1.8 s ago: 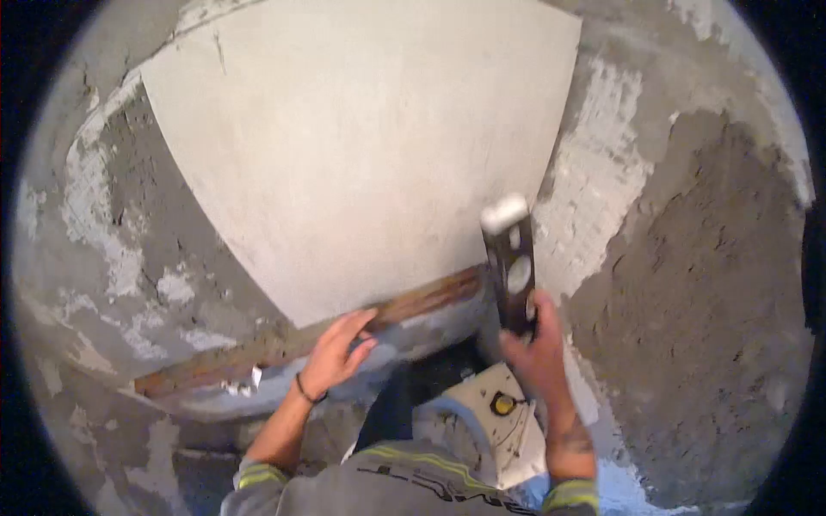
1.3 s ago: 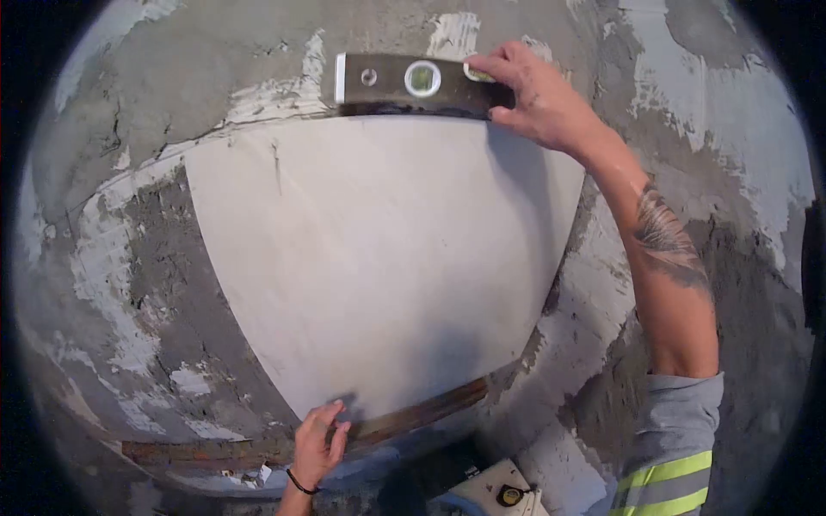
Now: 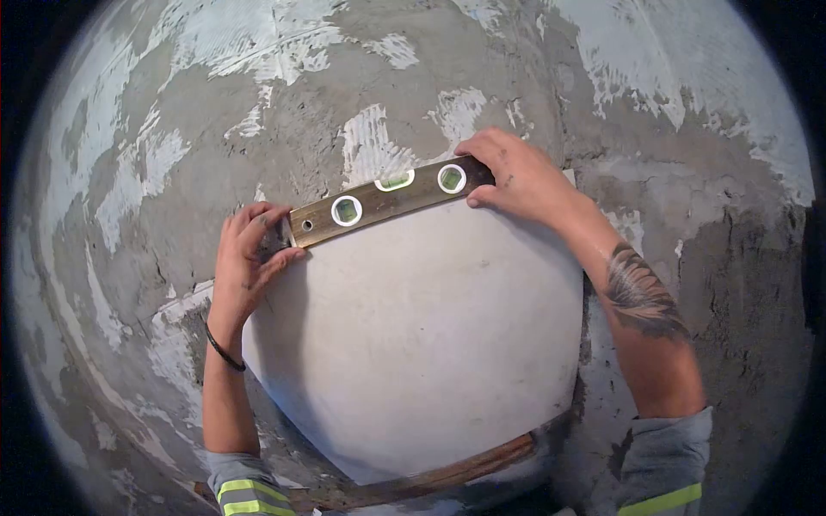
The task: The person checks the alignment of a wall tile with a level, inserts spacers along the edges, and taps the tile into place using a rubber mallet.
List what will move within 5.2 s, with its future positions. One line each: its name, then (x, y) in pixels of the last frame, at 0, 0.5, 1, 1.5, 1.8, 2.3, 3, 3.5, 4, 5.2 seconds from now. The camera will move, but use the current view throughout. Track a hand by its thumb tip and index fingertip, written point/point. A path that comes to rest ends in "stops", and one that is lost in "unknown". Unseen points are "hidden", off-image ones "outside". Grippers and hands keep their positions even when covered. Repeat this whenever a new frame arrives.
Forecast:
left hand: (298, 251)/(283, 207) (298, 252)/(283, 208) (299, 253)/(284, 208) (295, 249)/(282, 207) (296, 250)/(284, 207) (298, 250)/(283, 207) (300, 248)/(288, 207) (300, 249)/(287, 207) (297, 248)/(285, 206) (336, 351)/(321, 278)
right hand: (477, 194)/(465, 146) (476, 196)/(465, 149) (476, 193)/(468, 149) (475, 195)/(466, 152) (476, 191)/(468, 150) (476, 192)/(466, 150) (503, 165)/(494, 139) (504, 163)/(495, 139) (504, 166)/(497, 142) (572, 403)/(580, 365)

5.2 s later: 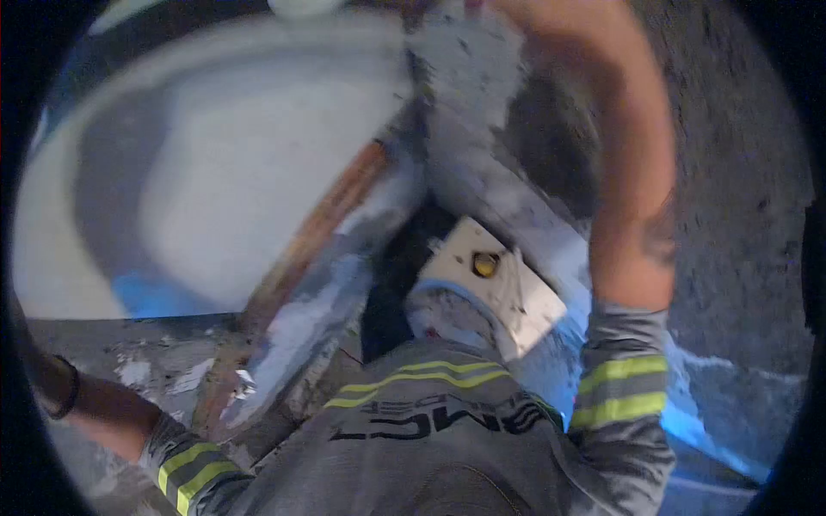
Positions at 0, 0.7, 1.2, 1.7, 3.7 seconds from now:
metal spirit level: hidden (539, 327) (530, 317) (508, 316) (513, 337)
right hand: outside (535, 362)/(532, 359) (527, 347)/(530, 351) (488, 319)/(494, 315) (359, 325)/(357, 308)

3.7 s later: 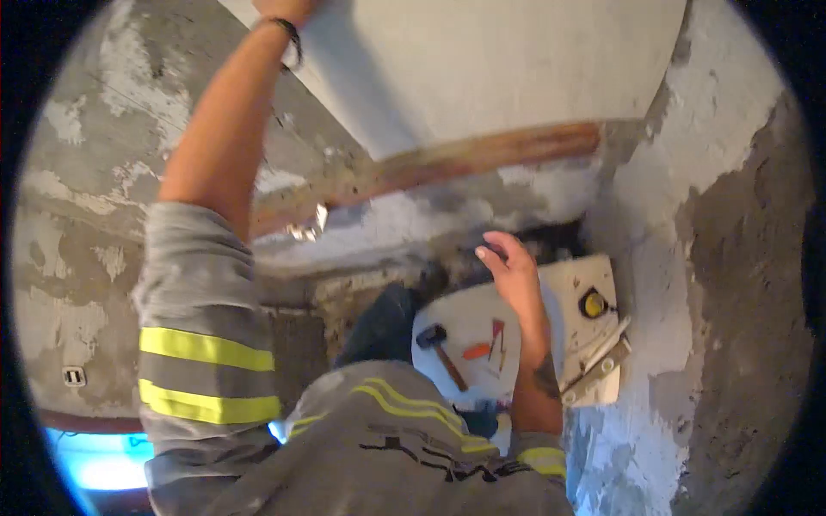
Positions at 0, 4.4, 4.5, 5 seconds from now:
right hand: (480, 249)/(488, 235) (511, 269)/(512, 255) (566, 339)/(573, 331) (575, 384)/(584, 389)

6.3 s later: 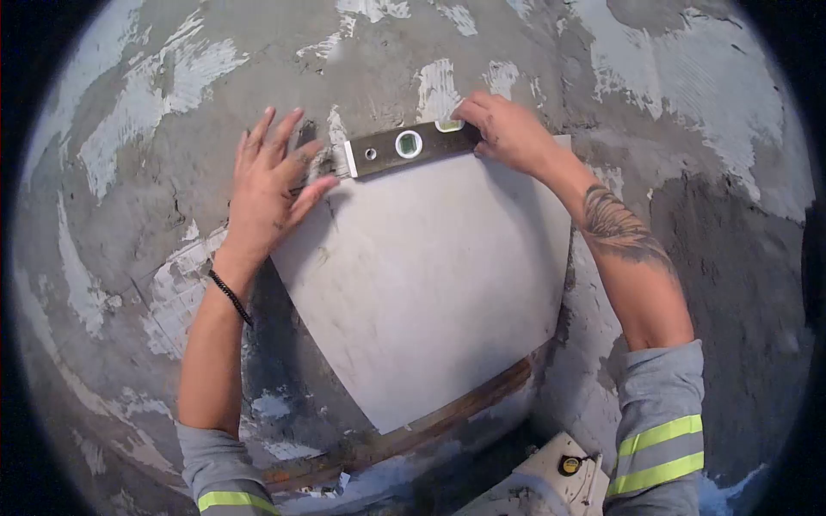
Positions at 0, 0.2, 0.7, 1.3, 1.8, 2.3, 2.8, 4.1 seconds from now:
metal spirit level: (439, 138) (437, 138) (450, 137) (455, 137) (456, 136) (456, 136) (443, 137) (569, 263)
left hand: (327, 178)/(318, 138) (345, 187)/(337, 137) (348, 182)/(341, 137) (346, 186)/(338, 138) (350, 186)/(343, 136) (351, 186)/(342, 136) (354, 190)/(347, 142) (384, 505)/(388, 494)
right hand: (482, 141)/(461, 114) (482, 143)/(460, 116) (496, 145)/(491, 99) (503, 149)/(515, 106) (504, 149)/(515, 107) (504, 150)/(510, 110) (507, 134)/(503, 101) (549, 292)/(564, 284)

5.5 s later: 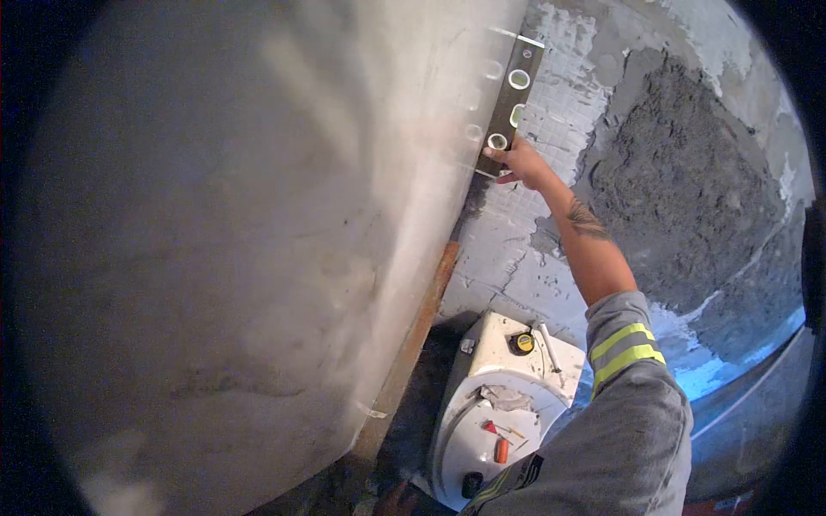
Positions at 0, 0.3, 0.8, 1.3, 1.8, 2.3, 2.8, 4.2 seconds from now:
metal spirit level: (508, 110) (508, 109) (506, 109) (506, 114) (579, 354) (563, 364) (575, 369) (575, 369)
right hand: (483, 146)/(490, 135) (484, 146)/(491, 129) (486, 149)/(489, 131) (491, 154)/(497, 138) (583, 386)/(580, 374) (570, 390)/(570, 380) (613, 366)/(606, 351) unknown

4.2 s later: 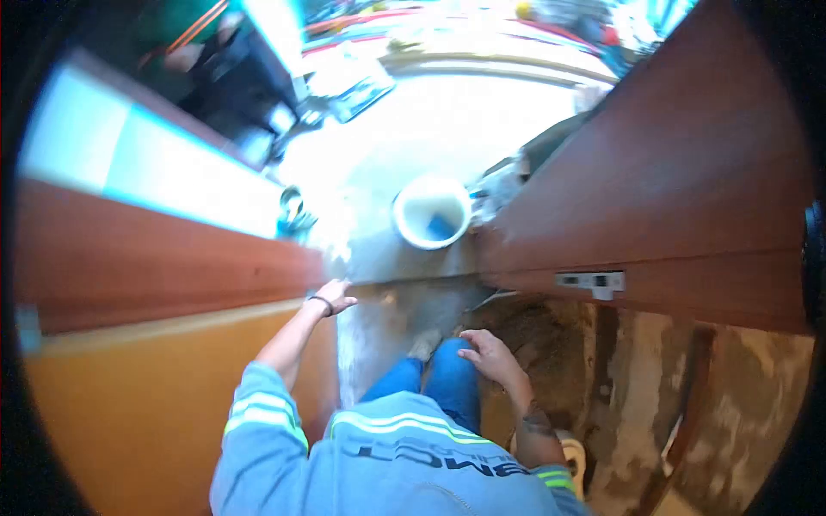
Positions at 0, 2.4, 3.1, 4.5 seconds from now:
left hand: (356, 300)/(349, 282) (459, 196)/(461, 196) (408, 230)/(430, 211) unknown
right hand: (462, 347)/(466, 329) (436, 255)/(442, 257) (442, 476)/(445, 482) unknown

